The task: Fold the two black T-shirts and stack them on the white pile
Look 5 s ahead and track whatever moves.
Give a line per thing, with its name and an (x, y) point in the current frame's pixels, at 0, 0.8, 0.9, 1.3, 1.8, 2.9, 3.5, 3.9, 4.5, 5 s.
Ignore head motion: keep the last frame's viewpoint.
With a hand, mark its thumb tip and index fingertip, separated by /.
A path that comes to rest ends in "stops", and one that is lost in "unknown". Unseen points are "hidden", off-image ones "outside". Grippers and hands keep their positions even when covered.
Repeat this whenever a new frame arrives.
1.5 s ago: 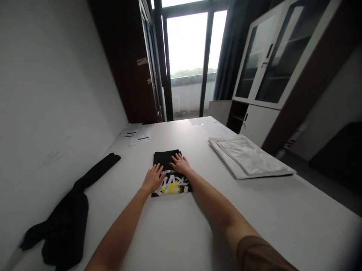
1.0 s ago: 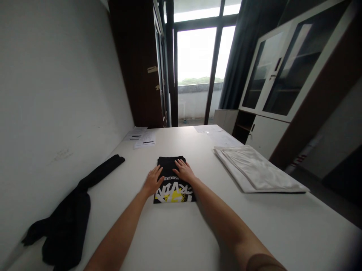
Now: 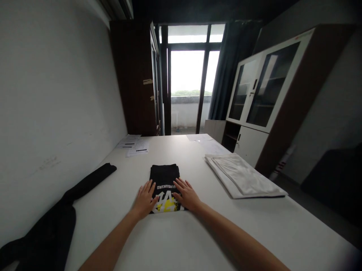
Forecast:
left hand: (158, 195)/(156, 183) (155, 200)/(153, 188) (155, 200)/(152, 187) (160, 205)/(158, 190) (167, 212)/(165, 194) (158, 202)/(155, 189) (151, 196)/(148, 186) (148, 194)/(145, 186) stops
right hand: (172, 194)/(172, 182) (170, 197)/(170, 185) (170, 198)/(170, 185) (170, 200)/(168, 186) (168, 204)/(167, 187) (169, 198)/(168, 185) (171, 196)/(169, 185) (174, 190)/(174, 182) (178, 188)/(180, 184) (178, 190)/(176, 184)

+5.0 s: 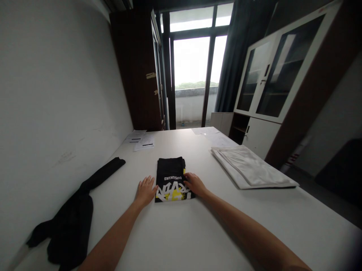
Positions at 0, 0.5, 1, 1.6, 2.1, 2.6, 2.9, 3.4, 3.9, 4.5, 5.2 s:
black T-shirt with white and yellow print: (173, 180) (173, 180) (176, 184) (172, 188) (176, 187) (230, 160) (258, 154) (244, 162) (247, 164) stops
black Nike T-shirt: (74, 216) (74, 216) (74, 216) (74, 216) (74, 216) (74, 216) (74, 216) (74, 216) (74, 216) (74, 216) (77, 208)
left hand: (157, 185)/(154, 178) (159, 187)/(161, 181) (168, 198)/(172, 184) (148, 181)/(151, 180) (154, 183)/(157, 184) (157, 184)/(159, 185) (159, 186)/(160, 186) (160, 186)/(161, 186) (160, 186)/(160, 185) (159, 187)/(161, 186) (89, 201)/(80, 194)
right hand: (185, 182)/(183, 176) (182, 171)/(180, 166) (183, 171)/(178, 166) (157, 188)/(165, 178) (172, 177)/(168, 174) (227, 155)/(226, 154) (250, 144)/(249, 141) (248, 161)/(258, 157) (263, 163)/(267, 161) (234, 165)/(236, 165) (205, 171)/(203, 171)

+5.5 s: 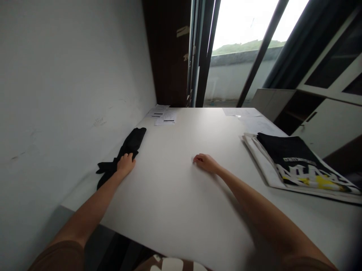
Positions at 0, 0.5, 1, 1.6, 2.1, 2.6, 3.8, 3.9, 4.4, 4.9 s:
black Nike T-shirt: (121, 157) (171, 163) (181, 163) (180, 163) (175, 153) (180, 156) (190, 163) (189, 163) (186, 163) (182, 184)
left hand: (134, 158)/(132, 154) (191, 175)/(192, 166) (165, 160)/(164, 157) (161, 151)/(161, 152) (147, 146)/(148, 148) (174, 157)/(175, 156) (177, 167)/(180, 163) (175, 165)/(178, 163) (177, 163)/(177, 154) unknown
right hand: (196, 160)/(194, 162) (198, 153)/(196, 150) (187, 160)/(186, 157) (175, 175)/(171, 173) (194, 157)/(191, 157) (179, 160)/(179, 153) (188, 151)/(186, 153) (186, 152)/(185, 154) (181, 161)/(182, 165) (188, 161)/(184, 163)

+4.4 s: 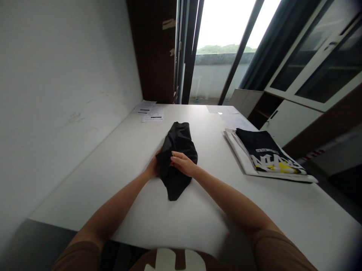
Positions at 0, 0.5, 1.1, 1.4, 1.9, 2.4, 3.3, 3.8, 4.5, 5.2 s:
black Nike T-shirt: (177, 160) (176, 181) (175, 181) (181, 186) (181, 182) (192, 177) (183, 188) (178, 176) stops
right hand: (171, 158)/(172, 162) (178, 157)/(175, 160) (192, 155)/(194, 159) (181, 155)/(179, 150) (193, 151)/(194, 153) (194, 149)/(195, 145) (184, 155)/(188, 159) (208, 149)/(210, 150) (213, 138)/(212, 141) (211, 140)/(210, 139)

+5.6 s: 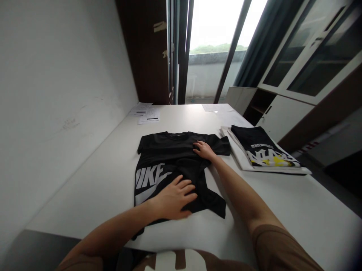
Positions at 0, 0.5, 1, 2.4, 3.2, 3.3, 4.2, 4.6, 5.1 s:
black Nike T-shirt: (178, 172) (173, 160) (175, 177) stops
left hand: (191, 214)/(199, 196) (181, 189)/(186, 172) (192, 227)/(209, 224) (171, 150)/(169, 143) (168, 153)/(168, 150) (162, 156)/(161, 149) (142, 151)/(140, 149) (140, 166)/(139, 155) (133, 180)/(136, 172)
right hand: (194, 150)/(194, 144) (192, 148)/(193, 141) (187, 146)/(190, 139) (198, 187)/(193, 175) (211, 194)/(207, 188) (208, 185)/(206, 182) (195, 163)/(194, 155) (195, 163)/(195, 155) (196, 167)/(192, 162)

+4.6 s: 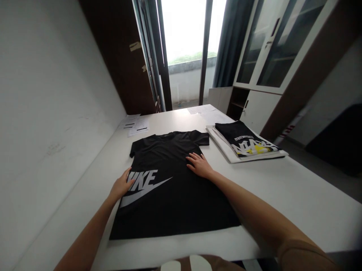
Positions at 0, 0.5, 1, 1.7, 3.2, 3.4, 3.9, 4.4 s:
black Nike T-shirt: (170, 182) (171, 184) (173, 182) (177, 192) (174, 187) (173, 187) (169, 188) (171, 188)
left hand: (134, 179)/(131, 168) (128, 195)/(131, 186) (165, 199)/(169, 184) (130, 161)/(130, 155) (134, 144)/(132, 144) (132, 147)/(130, 144) (131, 149)/(130, 147) (142, 151)/(139, 147)
right hand: (187, 165)/(186, 158) (188, 170)/(183, 166) (190, 179)/(184, 170) (200, 144)/(201, 140) (195, 139)/(196, 137) (194, 139)/(195, 137) (188, 141)/(190, 137) (189, 142)/(189, 138)

